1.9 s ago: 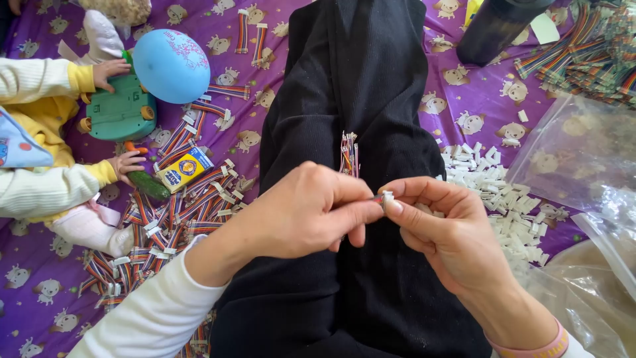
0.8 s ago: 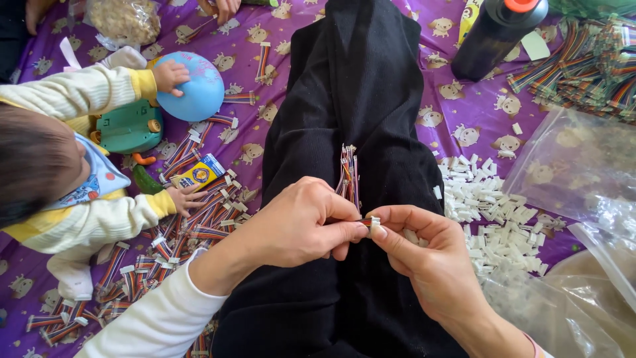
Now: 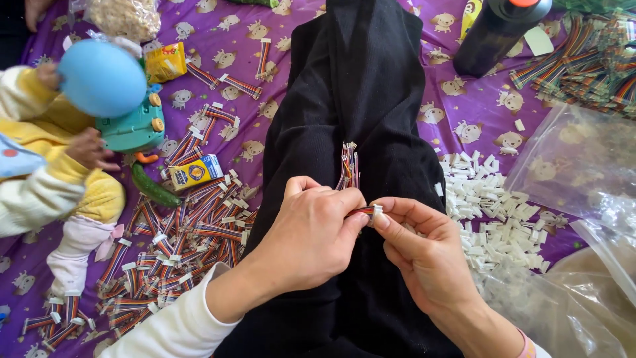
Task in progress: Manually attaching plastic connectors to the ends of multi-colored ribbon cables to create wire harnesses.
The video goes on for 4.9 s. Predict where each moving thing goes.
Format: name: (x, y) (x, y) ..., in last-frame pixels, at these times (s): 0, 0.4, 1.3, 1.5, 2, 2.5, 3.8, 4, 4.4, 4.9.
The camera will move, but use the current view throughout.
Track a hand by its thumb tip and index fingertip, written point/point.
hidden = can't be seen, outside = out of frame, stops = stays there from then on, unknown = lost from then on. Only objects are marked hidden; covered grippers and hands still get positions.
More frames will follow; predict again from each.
multicolored ribbon cable: hidden (354, 202) (361, 201) (359, 223) (351, 272) (352, 261) (346, 263) (346, 267) (345, 271) (351, 227)
left hand: (365, 215)/(358, 226) (257, 196)/(258, 190) (379, 215)/(398, 218) (351, 181)/(376, 176) (380, 247)/(398, 252) (388, 237)/(395, 248) (380, 239)/(390, 251) (383, 243)/(389, 256) (383, 243)/(389, 258) (367, 217)/(377, 223)
right hand: (378, 219)/(373, 210) (357, 216)/(366, 216) (372, 239)/(391, 272) (365, 256)/(363, 271) (394, 222)/(368, 223) (380, 215)/(376, 224) (377, 224)/(377, 234) (379, 229)/(374, 237) (370, 229)/(365, 231) (396, 212)/(379, 188)

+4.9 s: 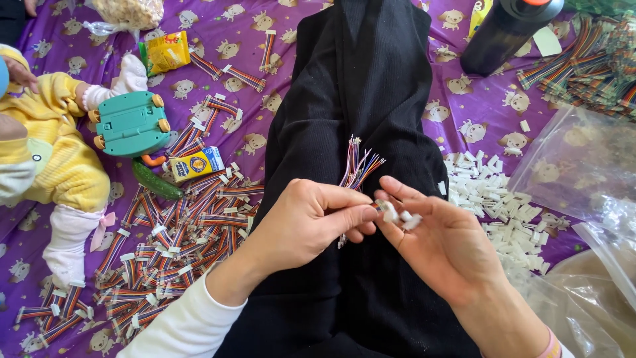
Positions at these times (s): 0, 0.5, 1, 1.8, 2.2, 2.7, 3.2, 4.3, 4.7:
multicolored ribbon cable: (358, 223) (365, 231) (371, 235) (368, 236) (365, 238) (363, 237) (351, 237) (364, 233) (359, 219)
white plastic connector: (389, 212) (387, 236) (382, 229) (381, 235) (378, 238) (374, 237) (379, 233) (375, 236) (377, 222)
left hand: (374, 213)/(384, 219) (370, 232)/(373, 248) (370, 244)/(376, 252) (367, 242)/(357, 257) (364, 240)/(348, 258) (361, 237)/(344, 258) (363, 222)/(349, 251) (360, 237)/(340, 258) (360, 220)/(345, 230)
right hand: (403, 209)/(385, 184) (387, 221)/(369, 217) (390, 236)/(375, 210) (386, 240)/(371, 227) (381, 244)/(370, 230) (374, 241)/(368, 232) (382, 236)/(373, 224) (372, 241)/(368, 226) (379, 225)/(373, 214)

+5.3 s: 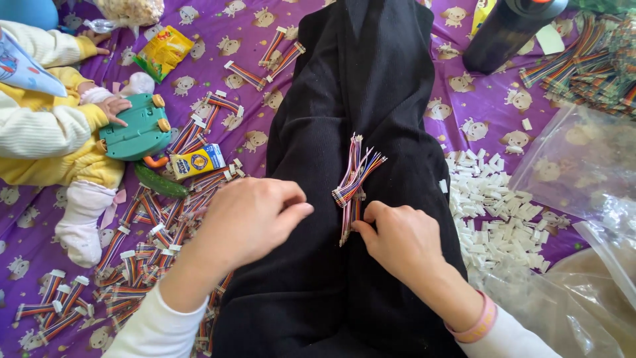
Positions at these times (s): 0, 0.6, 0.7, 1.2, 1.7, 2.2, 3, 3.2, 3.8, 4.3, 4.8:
multicolored ribbon cable: (357, 209) (382, 236) (375, 246) (395, 248) (381, 221) (370, 225) (382, 233) (384, 232) (374, 235) (372, 240) (376, 244)
white plastic connector: hidden hidden hidden hidden hidden hidden hidden hidden (396, 224) (411, 243) (395, 241)
multicolored ribbon cable: (359, 178) (368, 185) (376, 197) stops
left hand: (303, 207)/(301, 209) (353, 198)/(340, 208) (377, 219)/(354, 217) (389, 252)/(405, 253) (390, 242)/(408, 239) (380, 210)/(403, 206) (402, 241)/(391, 263) (393, 242)/(403, 251) (376, 243)/(385, 252) (380, 247)/(386, 256) (382, 250)/(391, 258)
right hand: (358, 224)/(370, 223) (391, 230)/(397, 241) (388, 244)/(383, 241) (401, 275)/(382, 274) (385, 264)/(364, 276) (378, 260)/(359, 278) (402, 205)/(384, 210) (404, 210)/(387, 208) (398, 236)/(378, 214) (413, 229)/(383, 219) (397, 250)/(381, 226)

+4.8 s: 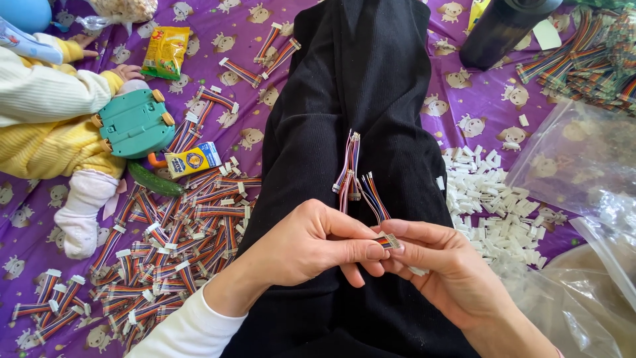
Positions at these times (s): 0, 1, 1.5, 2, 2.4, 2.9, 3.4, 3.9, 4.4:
multicolored ribbon cable: (374, 245) (367, 243) (370, 245) (366, 242) (372, 239) (375, 239) (370, 240) (358, 230) hidden
white plastic connector: (394, 241) (386, 241) (385, 246) (382, 244) (385, 238) (384, 240) (379, 242) (377, 233) hidden
left hand: (379, 250)/(389, 259) (373, 255)/(365, 269) (372, 250)/(364, 264) (370, 248)/(364, 267) (381, 252)/(369, 270) (375, 247)/(363, 268) (368, 244)/(353, 264) (371, 232)/(360, 249) (335, 227)/(329, 234)
right hand: (395, 250)/(379, 226) (393, 245)/(374, 232) (387, 249)/(375, 236) (382, 246)/(375, 234) (387, 242)/(378, 231) (386, 244)/(380, 229) (379, 247)/(373, 232) (382, 236)/(370, 223) (382, 235)/(395, 248)

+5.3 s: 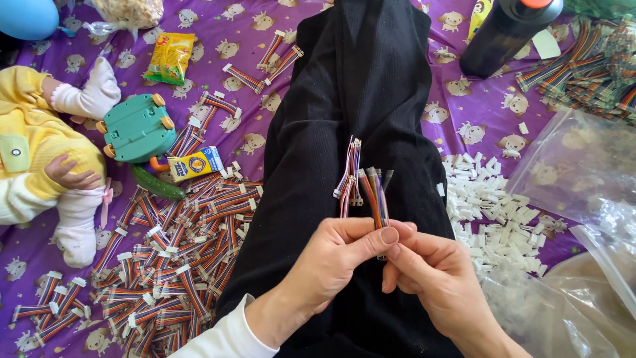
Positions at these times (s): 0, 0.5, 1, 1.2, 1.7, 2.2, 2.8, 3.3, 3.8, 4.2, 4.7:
multicolored ribbon cable: (379, 209) (377, 215) (366, 275) (362, 280) (361, 286) (377, 247) (348, 272) (359, 274) (359, 273) (361, 273) (352, 235)
left hand: (396, 235)/(412, 230) (391, 229)/(409, 238) (398, 246)/(412, 256) (392, 254)/(401, 268) (393, 264)/(406, 268) (392, 253)/(390, 269) (387, 248)/(397, 257) (354, 275)/(396, 252) (360, 284)/(395, 246) (370, 268)/(400, 242) (363, 240)/(373, 245)
right hand: (393, 244)/(378, 266) (384, 256)/(383, 283) (402, 234)/(384, 229) (400, 233)/(383, 240) (390, 232)/(377, 245) (391, 223)/(386, 230) (394, 229)/(370, 225) (390, 225)/(374, 233) (391, 225)/(375, 231) (392, 223)/(377, 229) (401, 223)/(377, 207)

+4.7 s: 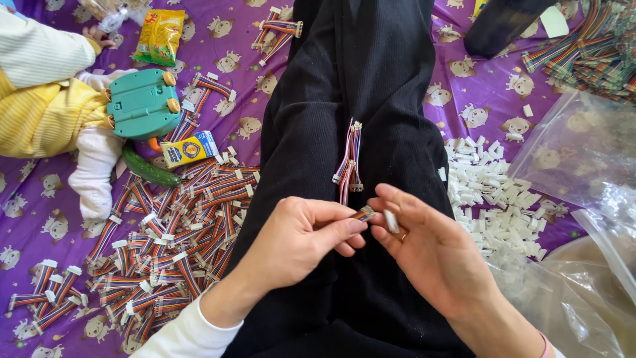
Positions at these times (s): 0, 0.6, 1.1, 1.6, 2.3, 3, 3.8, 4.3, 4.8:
multicolored ribbon cable: (352, 221) (323, 247) (301, 223) (342, 234) (327, 253) (352, 243) (356, 241) stops
white plastic connector: (391, 221) (342, 196) (343, 197) (367, 219) (373, 240) (374, 242) (376, 242) (380, 239) (385, 237)
left hand: (363, 226)/(373, 230) (352, 242)/(362, 247) (325, 216)/(336, 215) (357, 240)/(367, 248) (352, 255)/(356, 266) (355, 251)/(349, 267) (360, 245)/(348, 270) (364, 246)/(350, 269) (371, 231)/(371, 249)
right hand: (402, 207)/(377, 191) (381, 223)/(364, 213) (338, 209)/(340, 193) (374, 209)/(359, 209) (382, 245)/(368, 234) (378, 245)/(369, 236) (377, 245)/(373, 239) (382, 241)/(374, 235) (388, 238)/(378, 233)

